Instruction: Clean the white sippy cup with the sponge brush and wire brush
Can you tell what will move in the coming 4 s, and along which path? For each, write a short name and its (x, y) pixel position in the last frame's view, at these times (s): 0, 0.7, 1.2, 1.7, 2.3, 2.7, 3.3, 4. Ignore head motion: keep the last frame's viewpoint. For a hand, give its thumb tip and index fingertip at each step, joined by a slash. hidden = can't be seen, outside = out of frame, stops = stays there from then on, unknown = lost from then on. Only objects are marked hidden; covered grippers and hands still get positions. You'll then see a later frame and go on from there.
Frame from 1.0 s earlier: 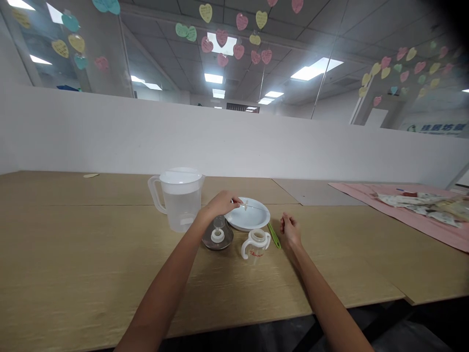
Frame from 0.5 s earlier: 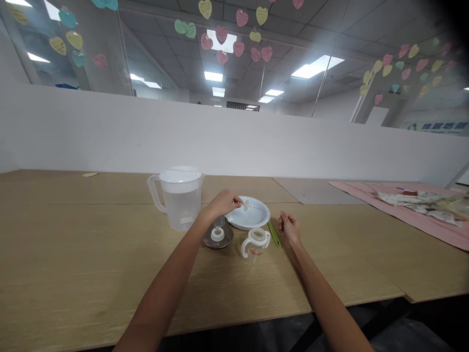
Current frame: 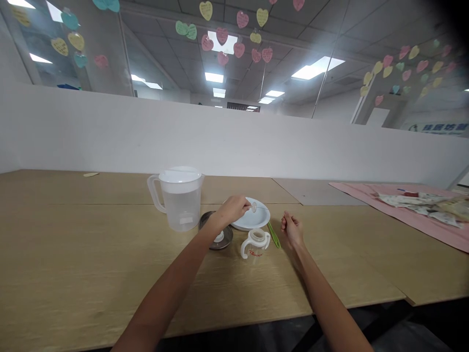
clear spout with weighted straw: (252, 207) (251, 205) (251, 203) (242, 212) (256, 194) (266, 209) (261, 233) (261, 233)
white screw collar ring: (219, 237) (219, 237) (219, 237) (219, 237) (219, 237) (219, 237) (219, 237) (233, 202)
left hand: (250, 208)/(249, 213) (260, 217)/(256, 222) (249, 204)/(250, 206) (239, 213)/(243, 215) (256, 195)/(260, 196) (265, 212)/(270, 215) (224, 231)/(221, 227) (231, 200)/(234, 202)
right hand: (285, 211)/(285, 221) (275, 214)/(277, 222) (302, 213)/(300, 221) (291, 214)/(289, 220) (281, 215)/(280, 220) (280, 215)/(279, 220) (273, 218)/(271, 222) (283, 216)/(279, 216)

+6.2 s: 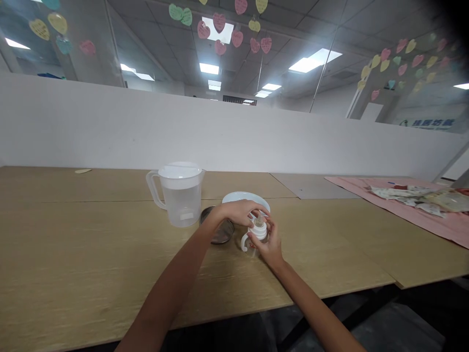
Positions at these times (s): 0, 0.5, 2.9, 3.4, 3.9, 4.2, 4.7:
clear dome cap: (221, 217) (221, 217) (221, 217) (222, 202) (243, 211) (257, 217) (257, 219)
left hand: (253, 226)/(272, 218) (263, 235)/(265, 216) (228, 211)/(232, 202) (224, 205)/(223, 199) unknown

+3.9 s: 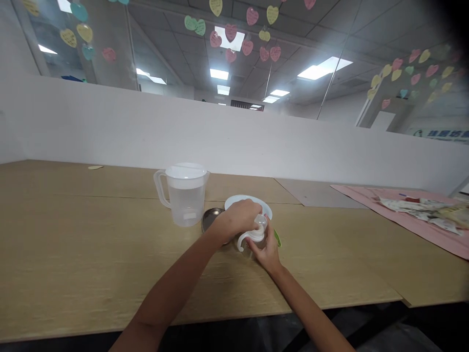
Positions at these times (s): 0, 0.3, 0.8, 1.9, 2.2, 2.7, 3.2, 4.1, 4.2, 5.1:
clear spout with weighted straw: hidden hidden hidden hidden hidden (255, 224) (255, 224) hidden hidden (253, 198)
white screw collar ring: (257, 232) (256, 232) (256, 232) (255, 233) (254, 233) (254, 228) (254, 229) (255, 231) (254, 228) (253, 196)
clear dome cap: (244, 214) (258, 221) (258, 223) (258, 223) (258, 223) (248, 193) (247, 216) hidden hidden hidden
right hand: (248, 239)/(265, 216) (248, 239)/(264, 216) (248, 239)/(265, 218) (246, 239)/(251, 227) (246, 239)/(251, 227) (246, 238)/(253, 228) (247, 237)/(253, 227) (247, 237)/(255, 229) (247, 237)/(254, 229) (248, 236)/(261, 222)

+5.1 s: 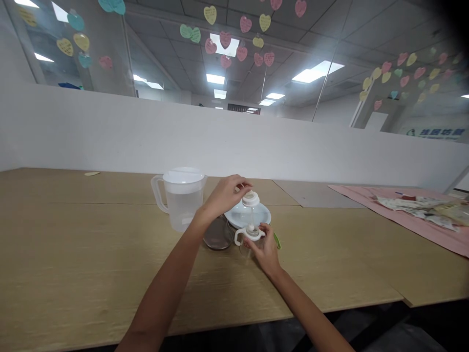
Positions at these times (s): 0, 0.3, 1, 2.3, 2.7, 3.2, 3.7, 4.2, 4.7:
clear spout with weighted straw: (251, 200) (254, 199) (232, 183) (258, 205) (257, 208) (257, 211) (242, 211) (243, 215) (243, 215)
white screw collar ring: (251, 198) (254, 195) (234, 182) (261, 208) (264, 213) (268, 217) (260, 219) (253, 222) (252, 222)
left hand: (250, 188)/(253, 188) (252, 186)/(256, 185) (230, 175)/(233, 173) (256, 201)/(261, 200) (262, 212)/(267, 208) (262, 205)/(267, 204) (236, 201)/(240, 200) (168, 166)/(164, 168) (177, 170)/(169, 170)
right hand: (247, 239)/(260, 225) (252, 236)/(252, 224) (269, 204)/(261, 205) (266, 212)/(261, 203) (268, 212)/(261, 206) (275, 213)/(267, 208) (262, 213)/(261, 210) (262, 220)/(257, 215) (262, 220)/(256, 218)

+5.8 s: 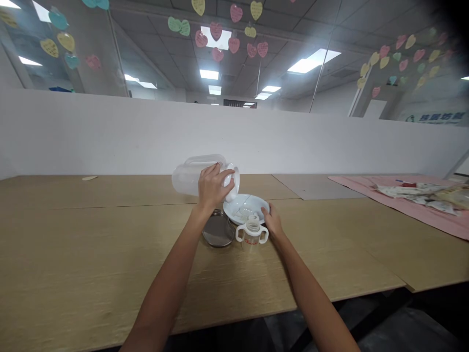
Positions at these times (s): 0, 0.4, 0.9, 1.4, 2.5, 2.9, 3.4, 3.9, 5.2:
clear pitcher with white lid: (204, 177) (206, 177) (206, 176) (204, 176) (225, 192) (214, 192) (215, 190) (199, 188) (184, 197)
left hand: (231, 178)/(234, 173) (232, 178)/(235, 172) (232, 178)/(236, 172) (232, 177)/(235, 172) (230, 171)/(224, 158) (240, 181)/(236, 163) (231, 176)/(222, 152) (185, 162)/(153, 165) (171, 155)/(160, 152)

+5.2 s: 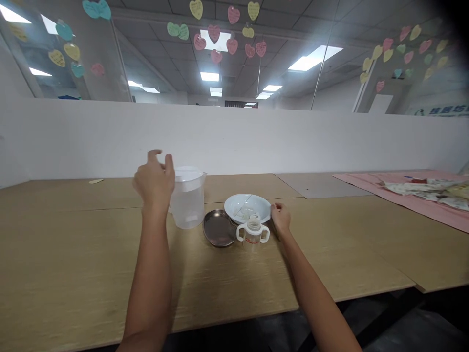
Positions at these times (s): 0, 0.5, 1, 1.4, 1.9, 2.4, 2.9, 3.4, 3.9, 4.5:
clear spout with weighted straw: (245, 210) (245, 210) (242, 203) (244, 190) (246, 185) (244, 190) (238, 183) (226, 210) (215, 236) (215, 236)
yellow sponge brush with green handle: hidden (279, 234) (280, 208) (267, 204) (262, 208) (271, 205) (268, 207) (273, 204) (269, 206) (268, 206)
left hand: (171, 156)/(160, 153) (238, 213)/(238, 213) (243, 199)/(240, 196) (248, 193)/(244, 180) (247, 186)/(243, 178) (243, 184)/(241, 178) (236, 180)/(233, 174) unknown
right hand: (274, 206)/(274, 204) (270, 219)/(270, 222) (280, 209)/(278, 209) (269, 207)/(265, 203) (264, 211)/(260, 208) (271, 208)/(268, 205) (271, 210)/(267, 205) (276, 208)/(272, 203) (271, 207)/(268, 209) (271, 206)/(268, 209)

